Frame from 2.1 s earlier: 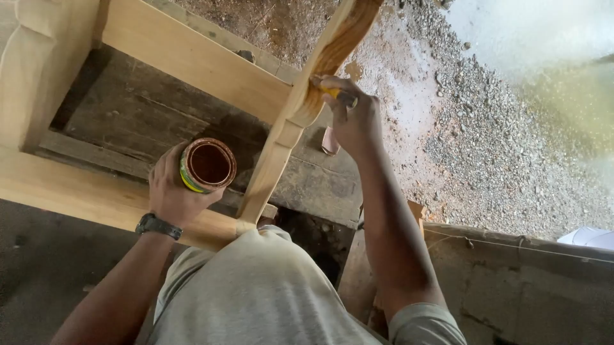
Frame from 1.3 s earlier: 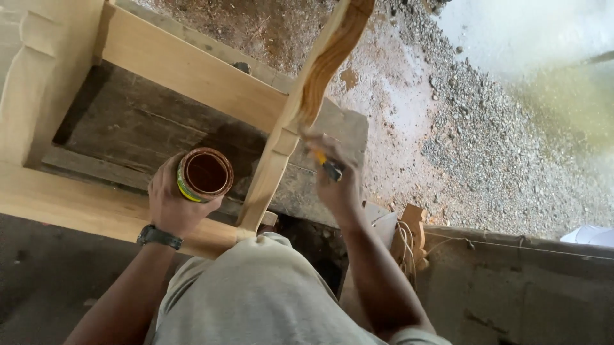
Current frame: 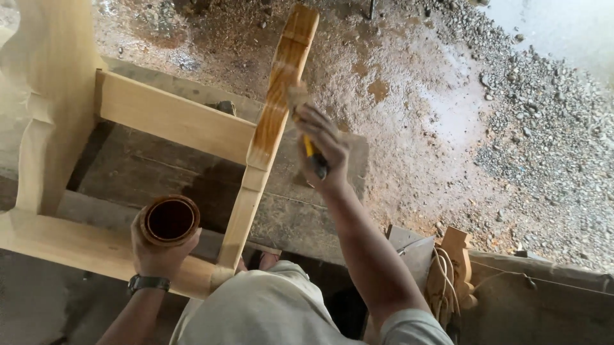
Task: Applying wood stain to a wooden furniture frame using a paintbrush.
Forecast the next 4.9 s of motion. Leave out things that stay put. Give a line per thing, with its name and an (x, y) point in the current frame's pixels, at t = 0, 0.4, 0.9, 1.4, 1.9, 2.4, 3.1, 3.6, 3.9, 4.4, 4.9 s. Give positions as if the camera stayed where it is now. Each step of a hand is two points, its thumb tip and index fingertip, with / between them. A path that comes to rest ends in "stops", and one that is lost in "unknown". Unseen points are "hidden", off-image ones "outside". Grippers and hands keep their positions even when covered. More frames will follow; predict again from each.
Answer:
paintbrush with yellow and black handle: (306, 137) (324, 110) (304, 157) (311, 165) (307, 179) (269, 214) (249, 198) (251, 202) (248, 194) (256, 180) (242, 209)
left hand: (196, 232)/(147, 207) (194, 235)/(155, 210) (195, 232)/(155, 208) (196, 233)/(157, 209) (196, 234)/(156, 208) (195, 226)/(145, 208) (189, 234)/(144, 214) (188, 237)/(144, 213) (185, 241)/(151, 211) (191, 241)/(145, 212) (191, 237)/(143, 211)
right hand: (299, 131)/(294, 124) (316, 109)/(309, 101) (294, 156)/(290, 150) (296, 166)/(292, 160) (293, 179)/(288, 173) (263, 216)/(255, 207) (254, 204)/(236, 194) (252, 203)/(237, 194) (247, 201)/(231, 190) (251, 187)/(242, 180) (239, 202)/(231, 194)

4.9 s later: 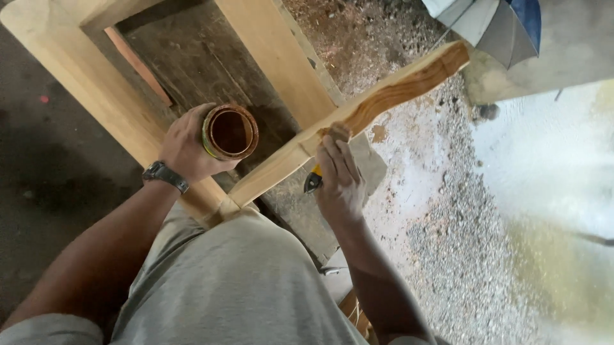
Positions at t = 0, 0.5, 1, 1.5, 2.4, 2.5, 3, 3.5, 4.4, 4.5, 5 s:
paintbrush with yellow and black handle: (319, 165) (308, 159) (331, 116) (305, 119) (320, 136) (308, 142) (306, 144) (287, 154) (295, 150) (293, 140) (320, 136)
left hand: (239, 159)/(214, 106) (231, 170)/(221, 113) (230, 168)/(219, 112) (228, 164)/(216, 109) (230, 165)/(219, 109) (228, 166)/(219, 108) (229, 165)/(220, 112) (226, 168)/(222, 111) (226, 166)/(221, 113) (225, 169)/(221, 114) (222, 172)/(222, 114)
right hand: (320, 157)/(318, 147) (309, 156)/(308, 145) (318, 112)/(326, 108) (298, 135)/(308, 116) (318, 132)/(318, 125) (308, 133)/(309, 122) (304, 137)/(304, 132) (280, 149)/(281, 145) (287, 141)/(288, 129) (283, 136)/(288, 127) (313, 139)/(319, 116)

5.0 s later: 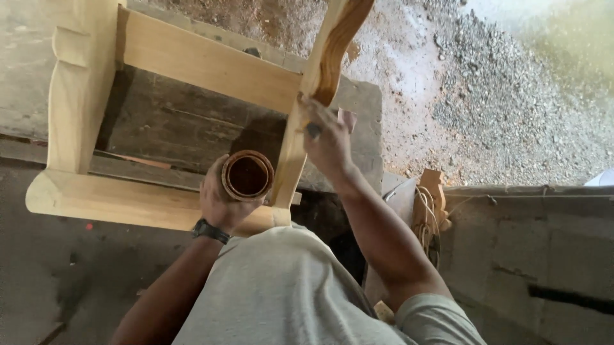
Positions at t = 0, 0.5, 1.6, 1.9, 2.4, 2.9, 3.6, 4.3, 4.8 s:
paintbrush with yellow and black handle: (310, 119) (314, 142) (349, 134) (331, 144) (336, 141) (334, 147) (338, 143) (369, 125) (337, 151)
right hand: (306, 124)/(299, 104) (308, 146)/(303, 134) (335, 137)/(329, 132) (322, 159)/(322, 139) (333, 142)/(324, 132) (330, 143)/(318, 136) (336, 147)/(330, 134) (351, 114)/(349, 110) (337, 153)/(327, 139)

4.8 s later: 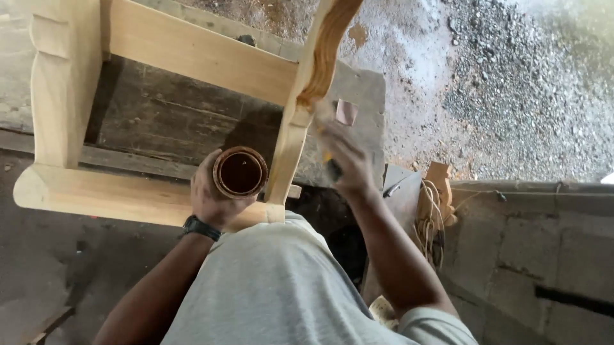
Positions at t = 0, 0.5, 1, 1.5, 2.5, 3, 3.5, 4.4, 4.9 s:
open can of wood stain: (240, 173) (239, 171) (238, 174) (238, 173) (237, 174) (237, 175) (231, 171) (292, 191) (285, 187)
paintbrush with yellow and black handle: (327, 149) (313, 143) (309, 135) (306, 150) (307, 155) (326, 147) (338, 143) (311, 185) (338, 170)
left hand: (253, 193)/(219, 152) (253, 196)/(219, 150) (256, 195)/(219, 154) (254, 193)/(219, 151) (253, 197)/(218, 152) (254, 194)/(217, 152) (252, 183)/(216, 150) (292, 209)/(285, 167) (277, 213)/(280, 160)
right hand: (327, 151)/(316, 136) (315, 143)/(301, 131) (307, 137)/(299, 127) (308, 157)/(297, 137) (303, 158)/(293, 144) (318, 140)/(308, 127) (314, 133)/(326, 130) (301, 195)/(306, 181) (324, 174)/(324, 173)

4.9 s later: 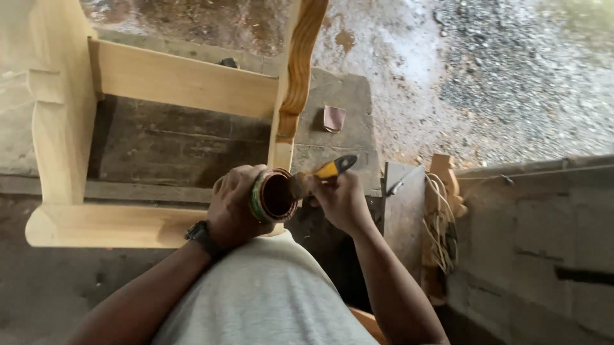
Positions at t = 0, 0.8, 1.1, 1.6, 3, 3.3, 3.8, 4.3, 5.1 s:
open can of wood stain: (274, 196) (252, 197) (252, 200) (251, 196) (151, 147) stops
paintbrush with yellow and black handle: (323, 172) (272, 203) (290, 211) (295, 208) (291, 164) (290, 164) (274, 217) (279, 189) (271, 205)
left hand: (270, 221)/(266, 169) (251, 220)/(257, 164) (244, 224)/(255, 169) (251, 213)/(253, 165) (180, 162)/(128, 132) stops
right hand: (309, 178)/(311, 177) (258, 206)/(256, 199) (274, 218)/(271, 212) (273, 214)/(272, 210) (284, 166)/(280, 157) (284, 168)/(279, 159) (264, 223)/(259, 210) (266, 181)/(259, 165) (264, 206)/(260, 198)

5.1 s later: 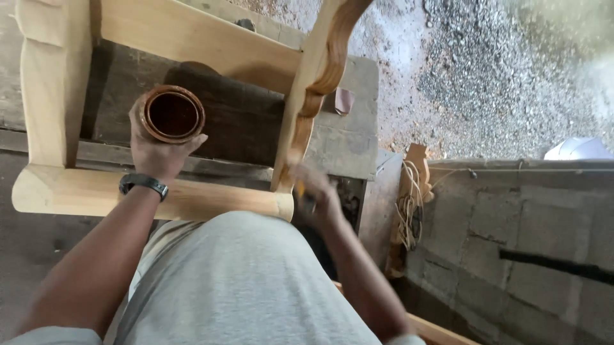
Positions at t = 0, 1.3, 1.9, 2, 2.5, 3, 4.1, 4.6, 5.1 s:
paintbrush with yellow and black handle: (300, 187) (312, 176) (307, 187) (303, 189) (334, 157) (323, 200) (340, 184) (354, 150) (322, 139)
right hand: (293, 187)/(290, 179) (307, 178)/(302, 172) (298, 192)/(293, 185) (292, 193)/(290, 190) (322, 154)/(317, 147) (312, 199)/(309, 196) (325, 185)/(325, 175) (341, 144)/(342, 140) (311, 139)/(309, 134)

